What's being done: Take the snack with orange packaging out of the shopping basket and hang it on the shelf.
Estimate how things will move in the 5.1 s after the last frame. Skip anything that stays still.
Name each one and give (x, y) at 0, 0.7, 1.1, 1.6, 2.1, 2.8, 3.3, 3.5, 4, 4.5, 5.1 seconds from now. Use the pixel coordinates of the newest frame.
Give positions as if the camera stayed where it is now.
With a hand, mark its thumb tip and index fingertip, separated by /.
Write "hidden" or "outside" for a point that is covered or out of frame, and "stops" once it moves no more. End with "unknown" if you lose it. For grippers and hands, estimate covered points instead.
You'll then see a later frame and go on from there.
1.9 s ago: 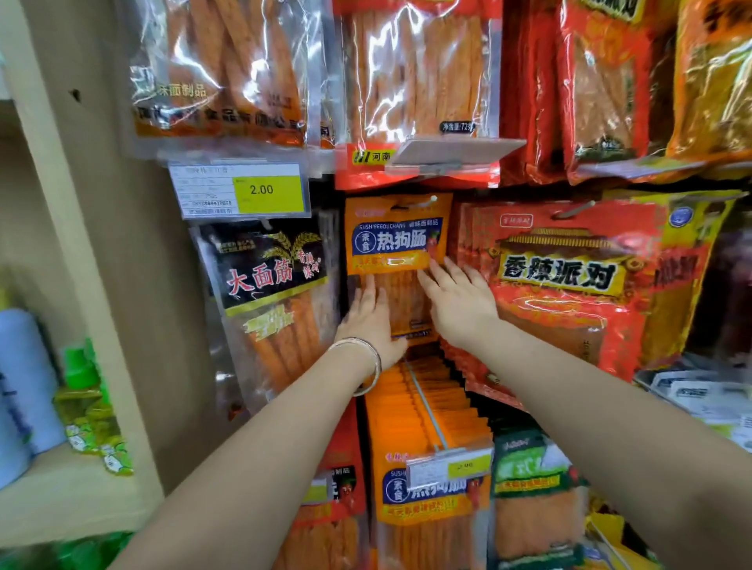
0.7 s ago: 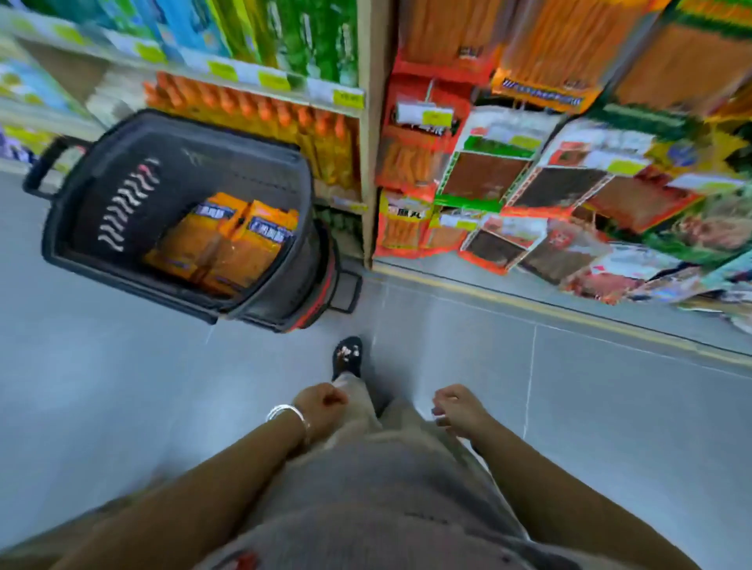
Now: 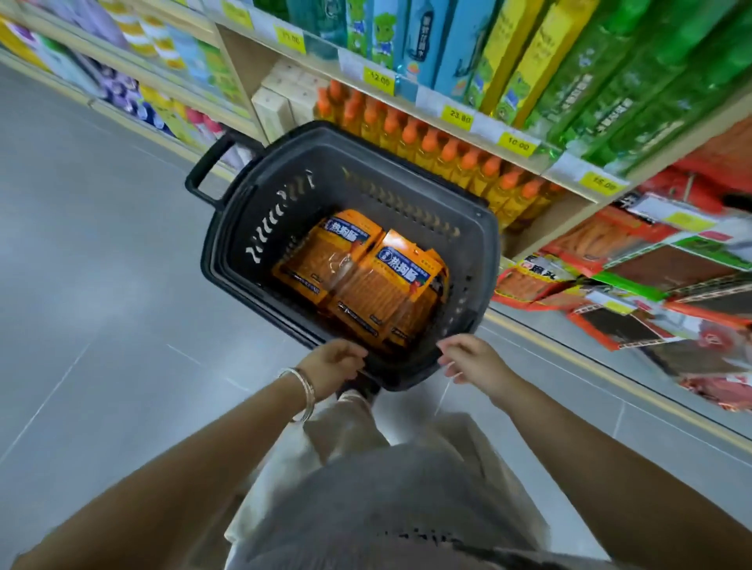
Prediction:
orange hot dog snack packet: (383, 286) (387, 283) (390, 274) (351, 265) (329, 277) (348, 239) (606, 216) outside outside hidden hidden
orange hot dog snack packet: hidden hidden hidden hidden (390, 275) (433, 254) outside outside hidden hidden hidden
left hand: (355, 360)/(365, 357) (341, 285)/(345, 285) (334, 278)/(339, 276) (331, 257)/(327, 269) (320, 267)/(317, 275) (334, 216)/(326, 238) (580, 186)/(572, 201) outside unknown
right hand: (445, 344)/(439, 348) (408, 292)/(411, 299) (408, 265)/(412, 272) (397, 257)/(391, 265) (391, 268)/(396, 275) (448, 264)/(442, 284) outside outside unknown

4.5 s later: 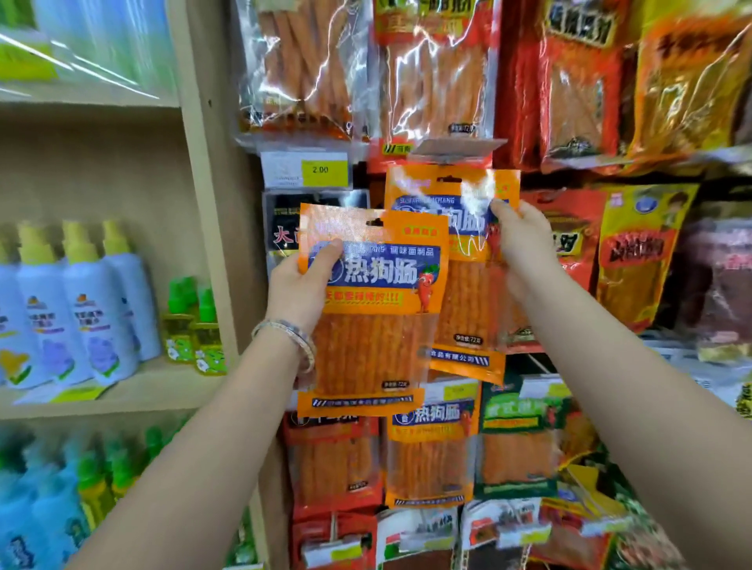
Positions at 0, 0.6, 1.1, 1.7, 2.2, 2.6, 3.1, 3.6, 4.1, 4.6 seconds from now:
orange hot dog snack packet: (370, 311) (391, 295) (459, 280) (473, 261) (452, 251) (419, 243) (426, 248) stops
orange hot dog snack packet: (461, 270) (467, 257) (450, 184) hidden hidden hidden hidden hidden hidden hidden
left hand: (341, 240)/(340, 263) (366, 229)/(341, 244) (406, 226)/(386, 213) (442, 204)/(410, 142) (434, 309)/(416, 256) (416, 300)/(395, 260) (422, 330)/(430, 315) outside outside outside
right hand: (490, 203)/(485, 215) (475, 211)/(484, 226) (472, 211)/(469, 214) (468, 184)/(467, 194) (459, 273)/(450, 240) (444, 277)/(428, 245) (444, 304)/(446, 299) outside outside outside

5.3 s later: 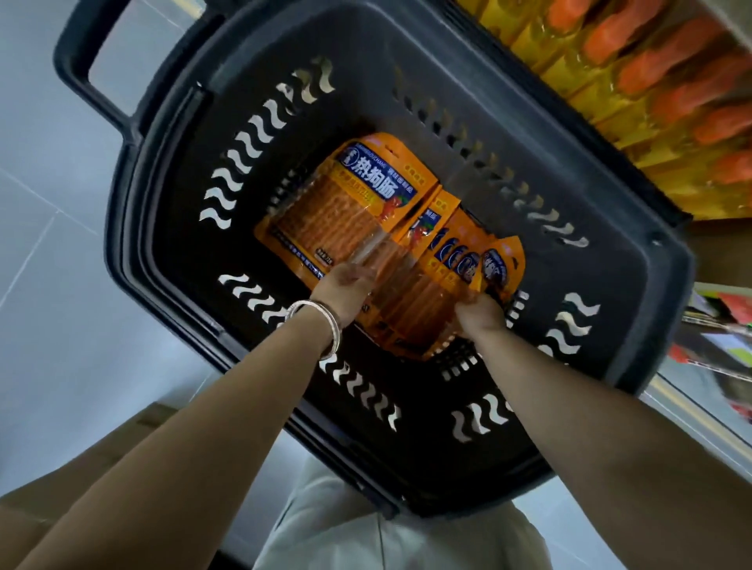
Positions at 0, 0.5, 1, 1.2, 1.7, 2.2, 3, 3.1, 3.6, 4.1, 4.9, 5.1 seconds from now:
orange hot dog snack packet: (425, 288) (387, 252) (378, 241) (382, 236) (333, 215) outside hidden hidden hidden hidden hidden hidden
orange hot dog snack packet: hidden hidden (436, 284) (437, 278) (470, 260) outside hidden hidden hidden hidden hidden hidden
left hand: (373, 276)/(379, 277) (368, 297)/(367, 278) (349, 270)/(343, 260) (352, 266)/(348, 255) (296, 243)/(294, 226) (680, 523)/(728, 533) unknown
right hand: (457, 300)/(451, 303) (414, 257)/(410, 258) (442, 283)/(453, 311) (432, 275)/(457, 294) (473, 266)/(471, 279) outside unknown

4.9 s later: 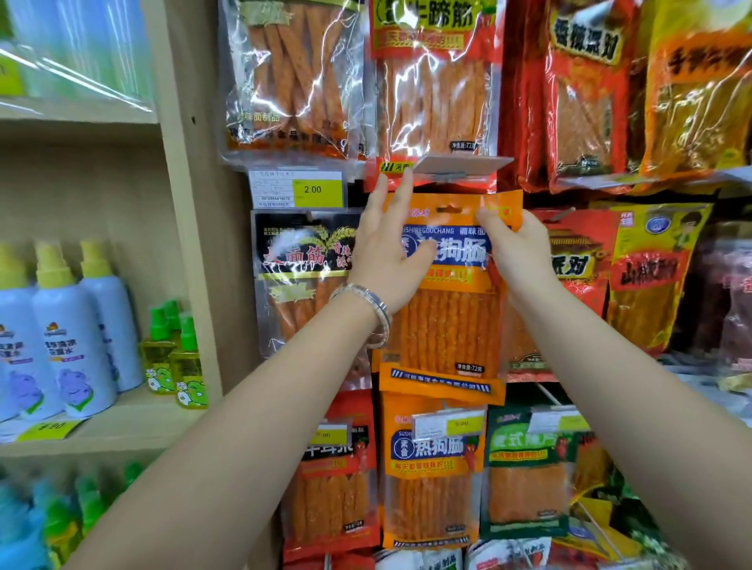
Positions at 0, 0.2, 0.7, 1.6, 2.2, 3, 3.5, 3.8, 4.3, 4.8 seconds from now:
orange hot dog snack packet: (449, 297) (442, 287) (436, 280) (410, 275) hidden hidden hidden hidden hidden hidden
left hand: (431, 236)/(405, 164) (433, 237)/(407, 162) (426, 333)/(417, 276) (421, 334)/(416, 306) outside outside outside outside outside outside
right hand: (477, 207)/(475, 218) (470, 204)/(468, 211) (464, 291)/(473, 255) (438, 302)/(437, 287) outside outside outside outside outside outside

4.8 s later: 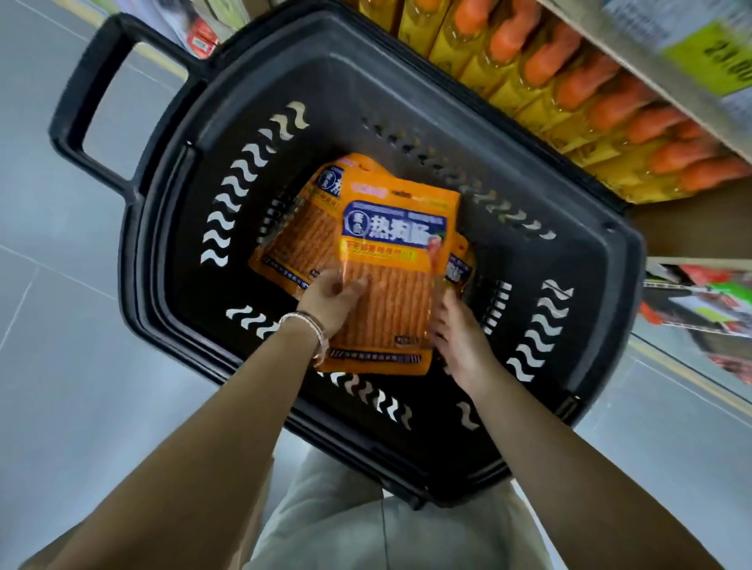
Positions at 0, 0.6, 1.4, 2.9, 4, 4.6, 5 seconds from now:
orange hot dog snack packet: (390, 273) (335, 269) (387, 273) hidden hidden hidden hidden
orange hot dog snack packet: (458, 268) (429, 282) (538, 323) hidden hidden hidden hidden
left hand: (364, 274)/(360, 278) (319, 271)/(313, 268) (379, 285)/(367, 265) unknown
right hand: (444, 286)/(426, 289) (415, 275)/(444, 299) (542, 314)/(552, 345) unknown

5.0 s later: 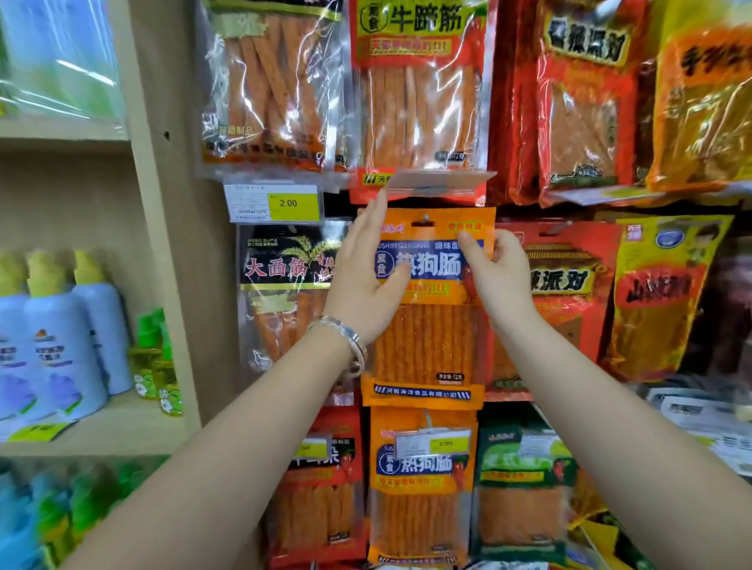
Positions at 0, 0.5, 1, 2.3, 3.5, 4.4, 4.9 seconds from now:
orange hot dog snack packet: (428, 308) (417, 295) (406, 283) hidden hidden hidden hidden
left hand: (404, 258)/(382, 188) (404, 340)/(391, 281) (404, 318)/(389, 274) unknown
right hand: (461, 231)/(466, 242) (440, 299)/(447, 261) (430, 284)/(430, 254) outside outside outside outside

